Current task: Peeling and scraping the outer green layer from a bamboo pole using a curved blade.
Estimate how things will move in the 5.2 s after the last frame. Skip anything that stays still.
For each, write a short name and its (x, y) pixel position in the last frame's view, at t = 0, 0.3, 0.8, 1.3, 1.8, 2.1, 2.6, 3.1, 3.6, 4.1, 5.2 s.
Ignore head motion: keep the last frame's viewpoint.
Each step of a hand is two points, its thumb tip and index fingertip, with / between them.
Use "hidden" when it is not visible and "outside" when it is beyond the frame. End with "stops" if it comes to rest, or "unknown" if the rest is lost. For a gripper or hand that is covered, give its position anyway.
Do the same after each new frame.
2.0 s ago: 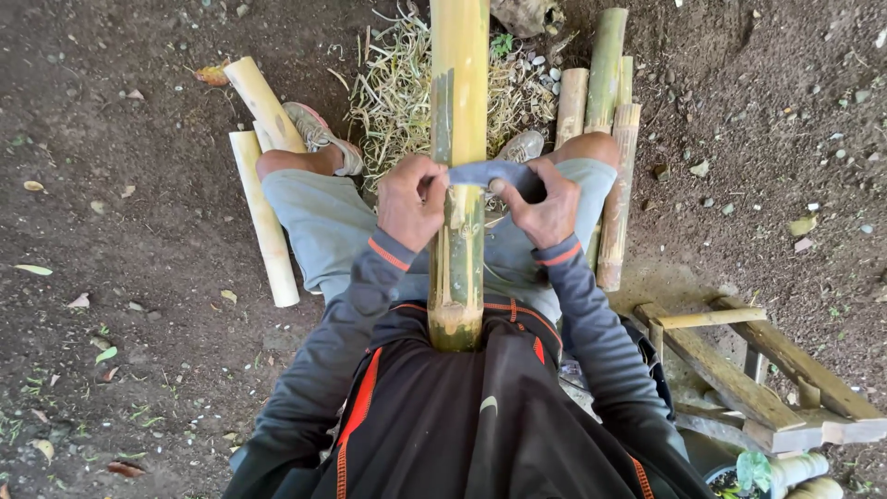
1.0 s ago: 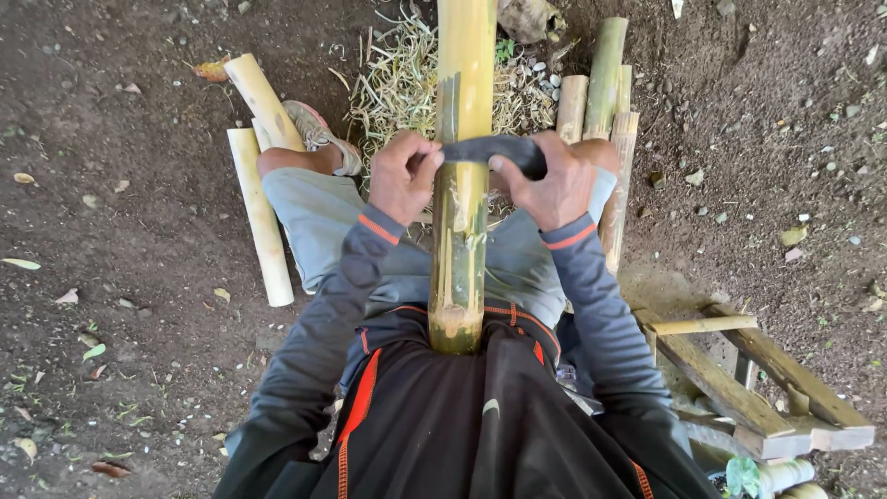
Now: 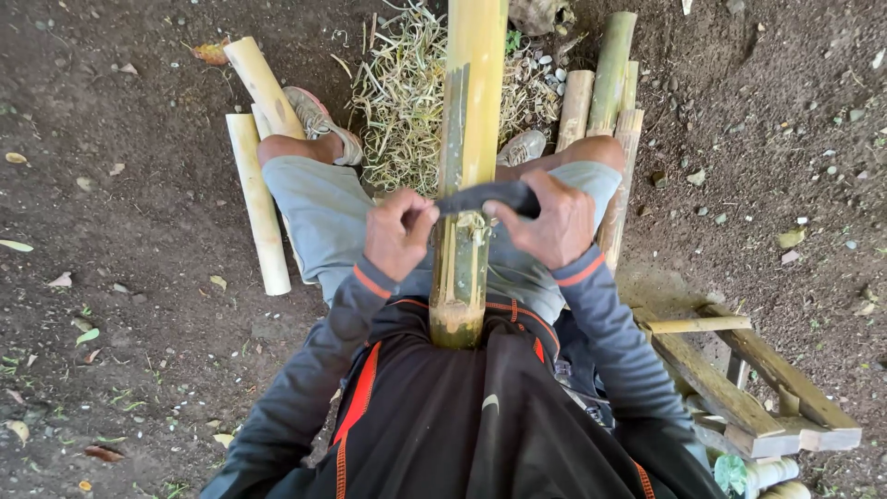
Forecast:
curved metal blade: (493, 194) (492, 221) (500, 190) (496, 217) (505, 169) (506, 198) (508, 198) (516, 45) (506, 144) (506, 27) (502, 121)
left hand: (434, 210)/(427, 213) (434, 245)/(425, 247) (438, 204)/(429, 207) (436, 231)/(426, 238) (447, 175)/(437, 178) (447, 207)/(438, 210) (449, 204)/(438, 208) (452, 53)/(447, 57) (442, 164)/(433, 173) (446, 46)/(438, 52) (443, 141)/(437, 149)
right hand: (489, 205)/(523, 193) (487, 233)/(518, 215) (493, 201)/(526, 184) (492, 229)/(522, 218) (503, 179)/(535, 170) (504, 208)/(534, 194) (505, 208)/(535, 195) (519, 56)/(550, 54) (502, 159)/(535, 146) (506, 43)/(547, 32) (501, 131)/(538, 121)

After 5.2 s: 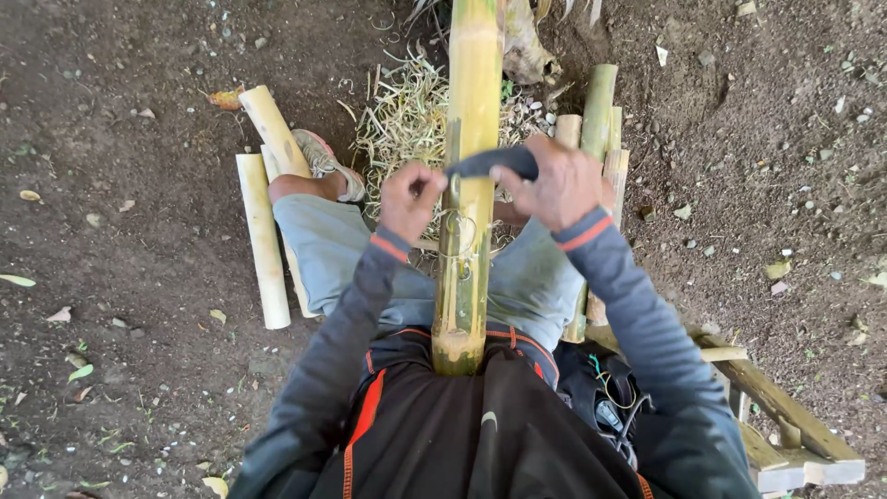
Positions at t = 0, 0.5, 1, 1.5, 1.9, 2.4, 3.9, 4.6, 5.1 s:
curved metal blade: (496, 161) (491, 96) (484, 197) (503, 85) (499, 125) (509, 121) (496, 86) (518, 131) (545, 116)
left hand: (441, 179)/(435, 186) (439, 115)/(435, 119) (433, 225)/(424, 232) (449, 100)/(443, 103) (441, 149)/(436, 155) (452, 134)/(442, 140) (444, 105)/(438, 110) (436, 172)/(442, 157) (494, 187)/(472, 170)
right hand: (496, 170)/(530, 161) (488, 104)/(526, 91) (482, 205)/(510, 188) (504, 99)/(540, 88) (494, 141)/(526, 126) (509, 132)/(542, 122) (497, 99)/(536, 86) (520, 145)/(555, 136) (554, 132)/(585, 139)

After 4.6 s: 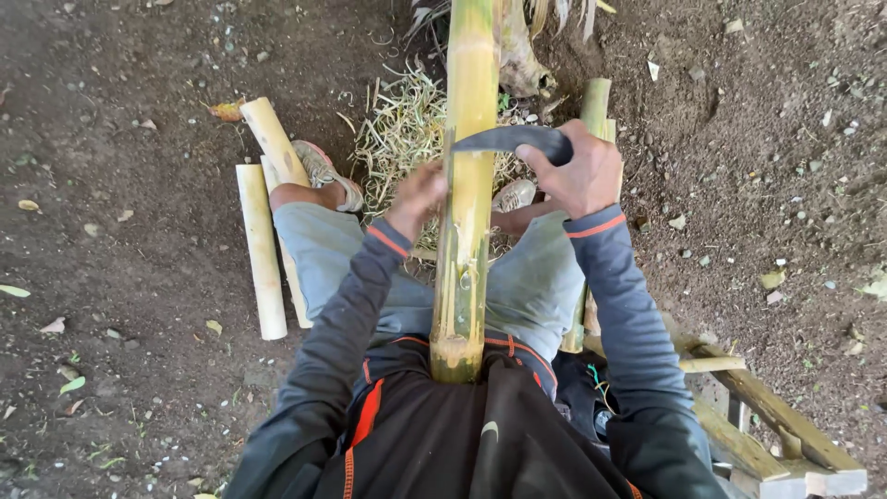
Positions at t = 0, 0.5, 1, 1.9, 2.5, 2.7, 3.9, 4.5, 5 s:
curved metal blade: (518, 137) (545, 123) (571, 107) (518, 93) (516, 201) (518, 162) (521, 108) (516, 170) (517, 128)
left hand: (437, 178)/(443, 163) (494, 192)/(473, 176) (464, 196)/(431, 162) (466, 93)/(464, 88) (459, 212)/(456, 219) (464, 166)/(461, 169) (469, 109)/(460, 111) (463, 171)/(458, 172) (464, 130)/(457, 133)
right hand: (520, 151)/(555, 143) (554, 139)/(585, 145) (589, 124)/(590, 137) (515, 107)/(545, 96) (516, 206)/(540, 193) (512, 176)/(534, 168) (520, 119)/(548, 117) (513, 181)/(537, 179) (515, 140)/(547, 136)

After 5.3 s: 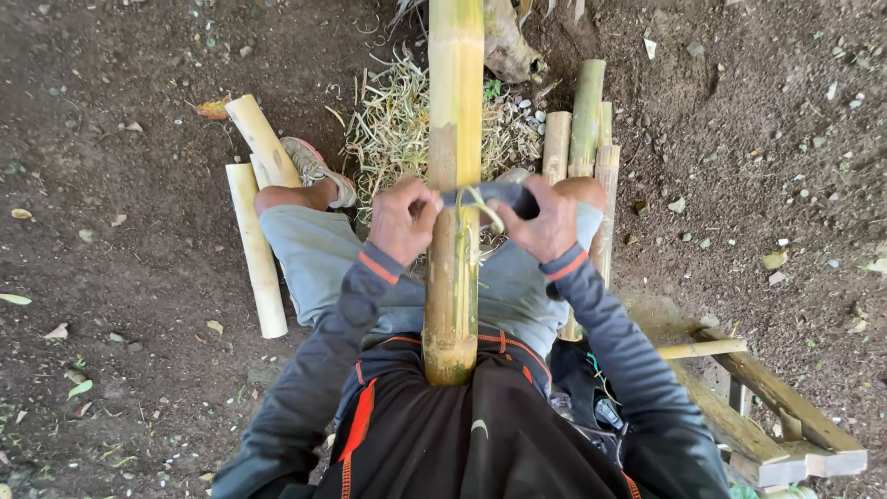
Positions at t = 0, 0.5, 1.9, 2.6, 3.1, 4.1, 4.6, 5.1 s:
curved metal blade: (492, 194) (496, 128) (489, 99) (489, 91) (488, 198) (489, 174) (488, 126) (487, 152)
left hand: (439, 199)/(430, 207) (440, 137)/(434, 141) (438, 108)/(428, 116) (435, 102)/(431, 109) (434, 215)/(429, 221) (434, 187)/(427, 192) (432, 145)/(429, 149) (435, 167)/(428, 171)
right hand: (492, 201)/(516, 190) (490, 145)/(528, 143) (489, 110)/(523, 102) (489, 101)/(523, 91) (487, 209)/(518, 198) (487, 185)/(517, 173) (484, 142)/(519, 130) (488, 161)/(523, 152)

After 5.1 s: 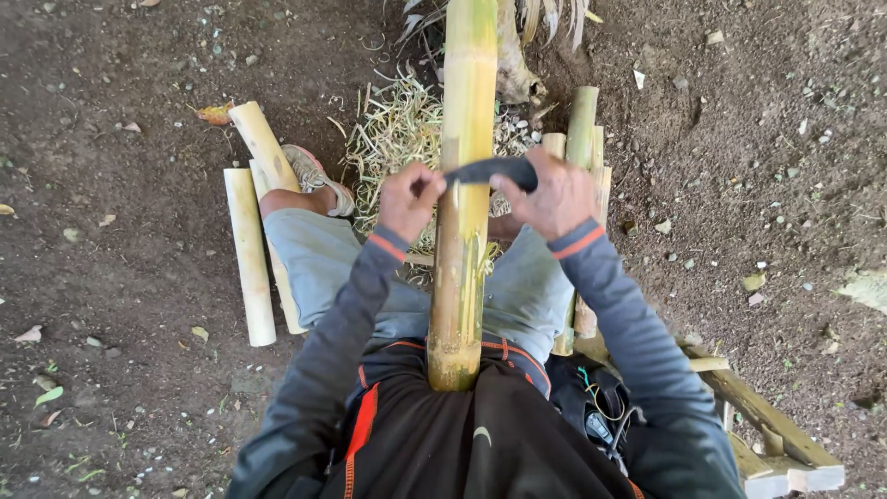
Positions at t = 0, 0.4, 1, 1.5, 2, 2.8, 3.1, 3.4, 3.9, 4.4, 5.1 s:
curved metal blade: (493, 169) (488, 205) (490, 138) (482, 207) (488, 112) (528, 197) (552, 178) (537, 174) (502, 106) (507, 147) (503, 153)
left hand: (441, 182)/(434, 185) (434, 221)/(428, 225) (440, 154)/(435, 158) (427, 230)/(423, 234) (442, 129)/(438, 129) (456, 267)/(469, 240) (484, 255)/(461, 223) (469, 265)/(440, 228) (449, 103)/(445, 98) (452, 141)/(446, 146) (448, 158)/(442, 158)
right hand: (495, 177)/(529, 170) (486, 217)/(521, 205) (492, 150)/(526, 137) (480, 221)/(508, 208) (492, 125)/(527, 112) (535, 210)/(557, 211) (564, 191)/(582, 205) (547, 188)/(569, 199) (507, 118)/(535, 117) (505, 155)/(536, 156) (502, 165)/(532, 163)

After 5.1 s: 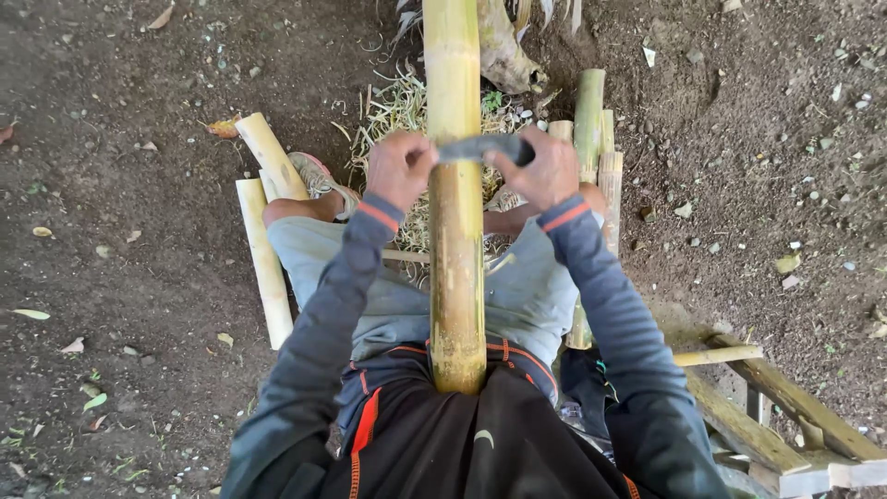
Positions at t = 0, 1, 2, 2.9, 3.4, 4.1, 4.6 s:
curved metal blade: (488, 144) (488, 200) (482, 220) (480, 139) (477, 163) (472, 168) (471, 154)
left hand: (433, 153)/(427, 153) (432, 217)/(430, 219) (425, 237)/(421, 244) (427, 150)/(418, 156) (421, 174)/(416, 180) (422, 180)/(416, 185) (417, 168)/(414, 175)
right hand: (487, 157)/(519, 152) (488, 213)/(509, 204) (483, 230)/(502, 213) (478, 147)/(505, 134) (477, 174)/(502, 166) (475, 178)/(500, 165) (468, 166)/(496, 157)

